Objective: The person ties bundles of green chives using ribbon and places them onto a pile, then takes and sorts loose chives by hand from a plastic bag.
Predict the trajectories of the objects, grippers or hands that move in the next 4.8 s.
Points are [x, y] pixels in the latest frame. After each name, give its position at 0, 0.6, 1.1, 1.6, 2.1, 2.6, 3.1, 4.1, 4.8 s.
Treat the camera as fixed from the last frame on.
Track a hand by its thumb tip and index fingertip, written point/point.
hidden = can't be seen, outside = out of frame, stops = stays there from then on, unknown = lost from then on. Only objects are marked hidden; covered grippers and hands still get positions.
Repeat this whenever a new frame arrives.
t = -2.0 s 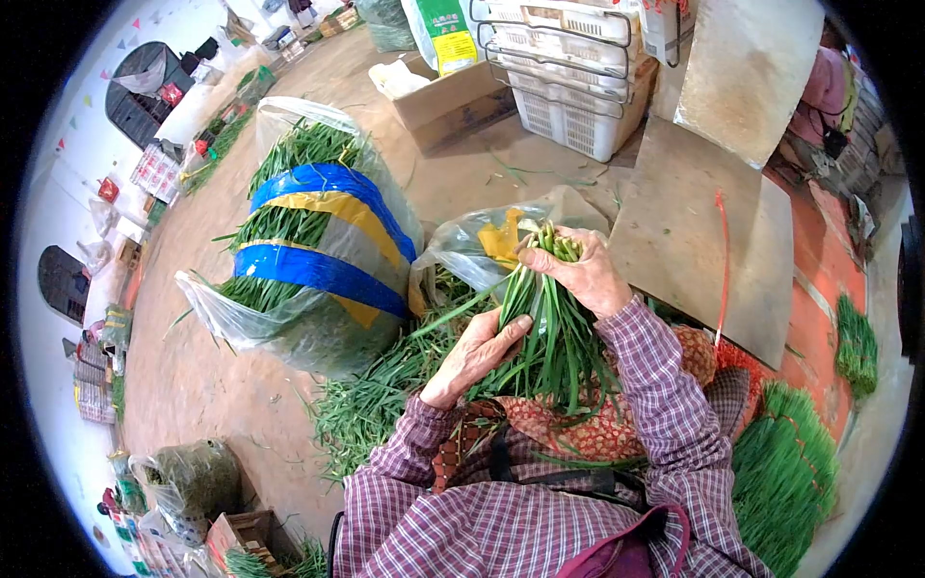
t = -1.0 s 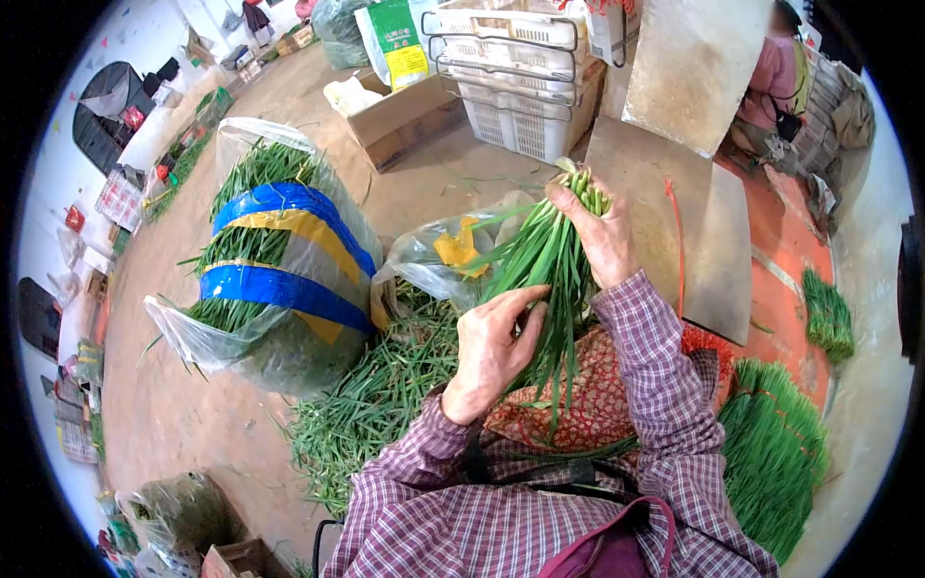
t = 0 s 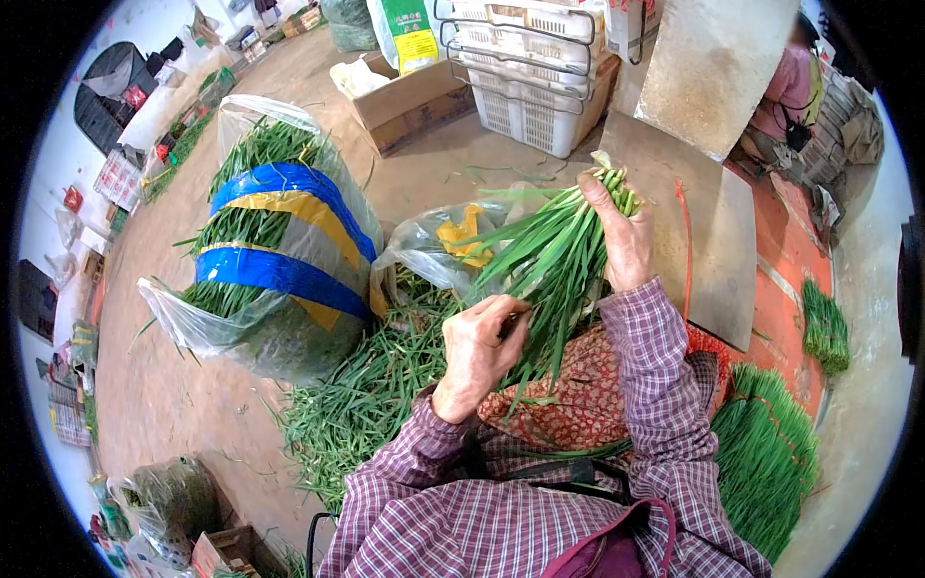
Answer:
trimmed bunch of green chives: [564, 257] [569, 263] [527, 299] [487, 307] [469, 236] [572, 240] [562, 247] stops
left hand: [521, 316]/[518, 310] [420, 305]/[409, 299] [562, 325]/[549, 279] [513, 304]/[512, 277] [491, 232]/[486, 220] [472, 279]/[478, 286] [501, 255]/[491, 231] [516, 255]/[507, 249] [572, 315]/[570, 301]
right hand: [588, 178]/[586, 179] [580, 195]/[579, 188] [519, 221]/[513, 220] [560, 221]/[564, 203] [501, 301]/[521, 237] [588, 297]/[572, 305] [577, 308]/[564, 308] [574, 318]/[560, 312] [570, 315]/[564, 310]

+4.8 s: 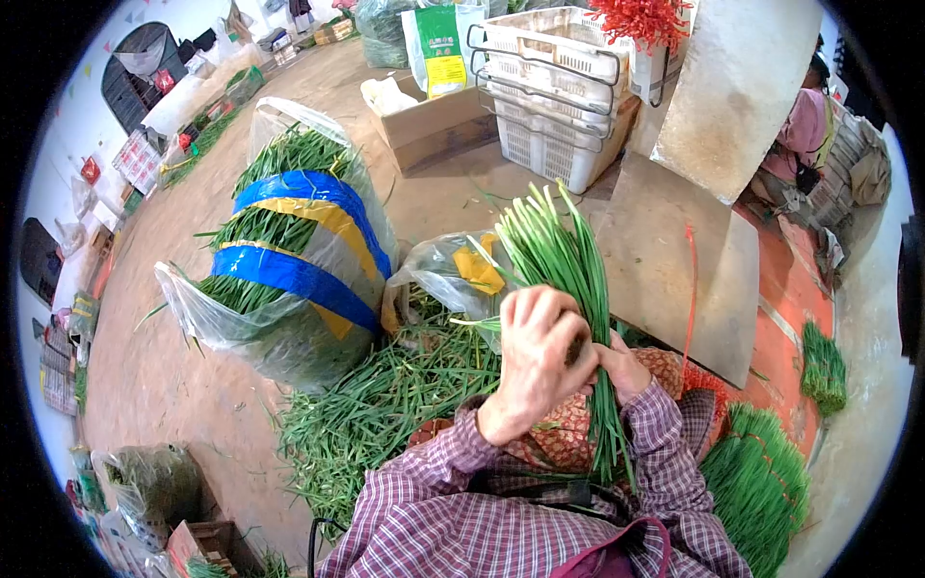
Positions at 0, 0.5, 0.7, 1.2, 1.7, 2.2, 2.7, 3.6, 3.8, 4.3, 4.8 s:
trimmed bunch of green chives: [574, 282] [611, 291] [597, 294] [550, 308] [486, 241] [504, 245] [494, 241] [478, 214] [477, 218] [518, 248] [523, 250]
left hand: [582, 342]/[582, 330] [509, 357]/[512, 320] [508, 284]/[521, 262] [511, 224]/[534, 193] [456, 127]/[463, 128] [491, 129]/[491, 127] [481, 117]/[485, 117] [418, 96]/[425, 95] [415, 98]/[422, 97] [495, 120]/[501, 118] [499, 123]/[499, 121]
right hand: [579, 343]/[574, 338] [622, 338]/[603, 344] [609, 349]/[590, 355] [574, 353]/[557, 372] [574, 247]/[575, 227] [613, 239]/[606, 235] [565, 239]/[578, 231] [525, 341]/[532, 332] [523, 357]/[532, 337] [548, 228]/[571, 213] [579, 226]/[584, 231]

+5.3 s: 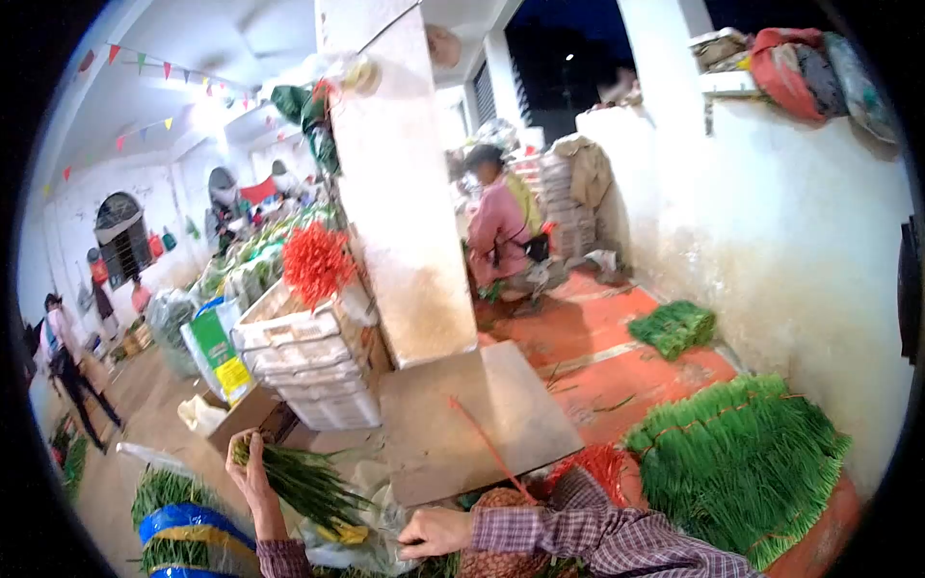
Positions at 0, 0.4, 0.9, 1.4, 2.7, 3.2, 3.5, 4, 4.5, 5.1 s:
trimmed bunch of green chives: [301, 481] [340, 477] [287, 473] [377, 405] [502, 414] stops
clear plastic bag of loose chives: [364, 535] [364, 535] [364, 535] [364, 535] [332, 509] [350, 503] [352, 517] stops
left hand: [254, 437]/[257, 438] [298, 428]/[300, 427] [261, 429]/[260, 424] [333, 411]/[319, 369] [260, 482]/[265, 481] [353, 534]/[341, 529] outside outside [379, 556]/[377, 553] [425, 572]/[418, 563]
right hand: [410, 552]/[420, 543] [346, 493]/[324, 446] [366, 493]/[361, 420] [397, 403]/[384, 375] [328, 467]/[344, 453] [344, 443]/[352, 441] [329, 498]/[328, 488] [342, 502]/[345, 499] [401, 548]/[408, 535] [317, 476]/[320, 478]

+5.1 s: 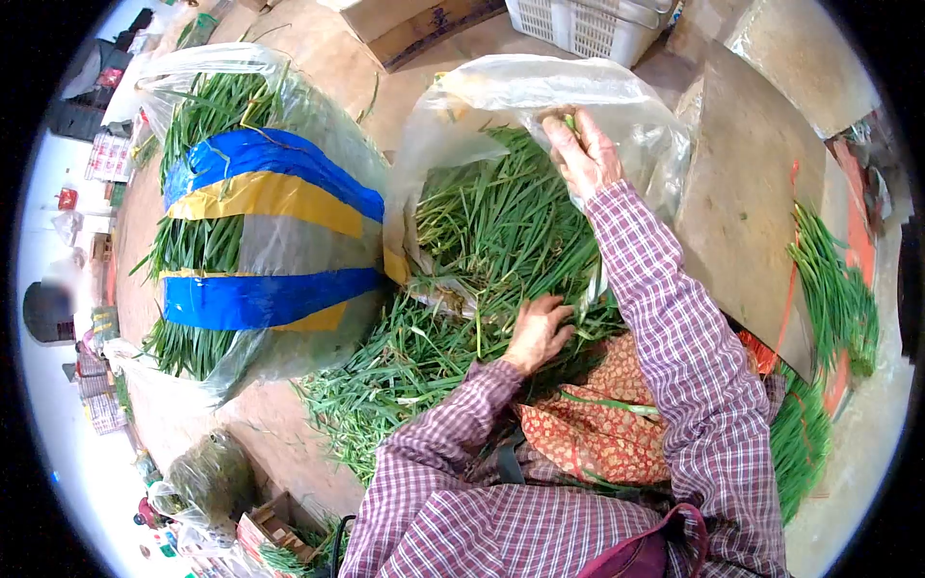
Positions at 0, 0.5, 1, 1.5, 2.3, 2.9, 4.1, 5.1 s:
left hand: [569, 330]/[569, 308] [509, 287]/[468, 258] [481, 366]/[473, 343] [511, 292]/[486, 274] [510, 286]/[499, 278] [513, 288]/[520, 282] [430, 357]/[417, 335] [523, 274]/[517, 258]
right hand: [551, 119]/[543, 119] [488, 90]/[478, 74] [545, 303]/[538, 296] [577, 334]/[581, 325] [476, 292]/[456, 274] [521, 317]/[501, 280] [557, 248]/[551, 273] [530, 237]/[540, 261]

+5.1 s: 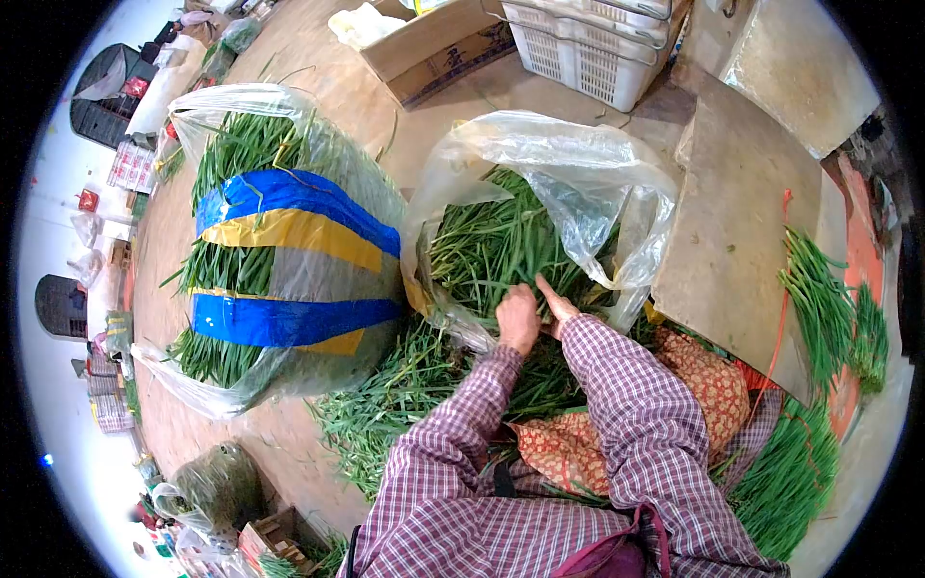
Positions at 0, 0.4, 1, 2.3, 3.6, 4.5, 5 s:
untrimmed handful of green chives: [529, 267] [544, 277] [535, 273] [543, 287] [518, 365] [595, 304] [491, 421]
left hand: [528, 310]/[523, 294] [534, 312]/[527, 294] [535, 306]/[523, 305] [543, 334]/[545, 297] [551, 419]/[537, 356] [486, 460]/[595, 427] [488, 428]/[514, 401]
right hand: [535, 275]/[546, 297] [558, 289]/[578, 301] [547, 303]/[576, 302] [546, 325]/[561, 317] [501, 397]/[537, 288] [559, 312]/[544, 251] [475, 500]/[444, 512]

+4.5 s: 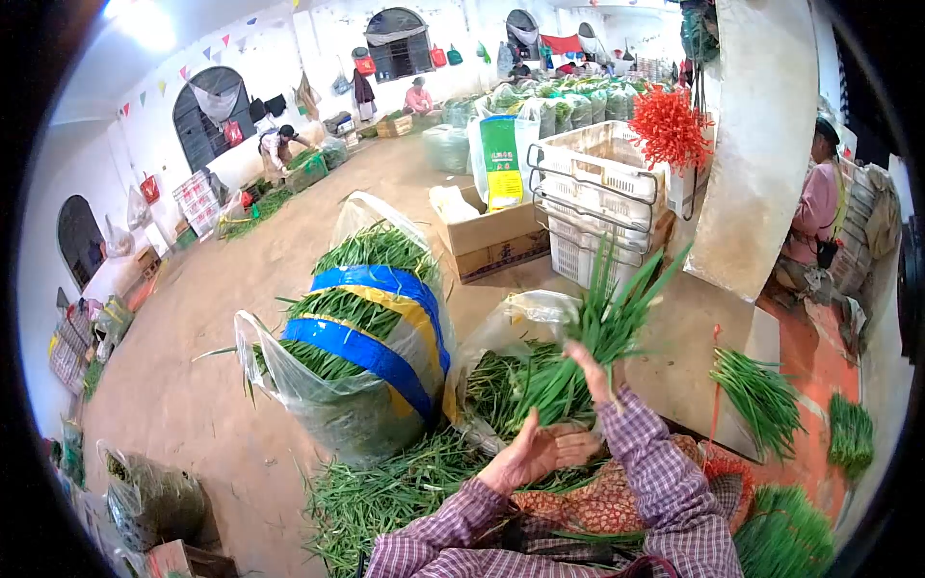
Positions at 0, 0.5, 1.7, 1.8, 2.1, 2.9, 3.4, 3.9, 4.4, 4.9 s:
untrimmed handful of green chives: [585, 354] [529, 416] [523, 382] [528, 380] [540, 383] [522, 405] [528, 418] [489, 392] [513, 403] [516, 403]
left hand: [535, 407]/[587, 429] [526, 423]/[540, 417] [517, 428]/[516, 383] [522, 426]/[521, 380] [530, 426]/[534, 382] [501, 410]/[513, 372] [504, 416]/[523, 381] [492, 421]/[488, 392] [514, 443]/[504, 421] [519, 442]/[513, 431]
right hand: [571, 344]/[563, 338] [508, 481]/[486, 482] [610, 377]/[622, 340] [589, 378]/[611, 339] [583, 365]/[595, 360] [603, 389]/[599, 355] [592, 398]/[593, 386] [658, 386]/[662, 377] [634, 302]/[614, 309] [580, 377]/[595, 348]

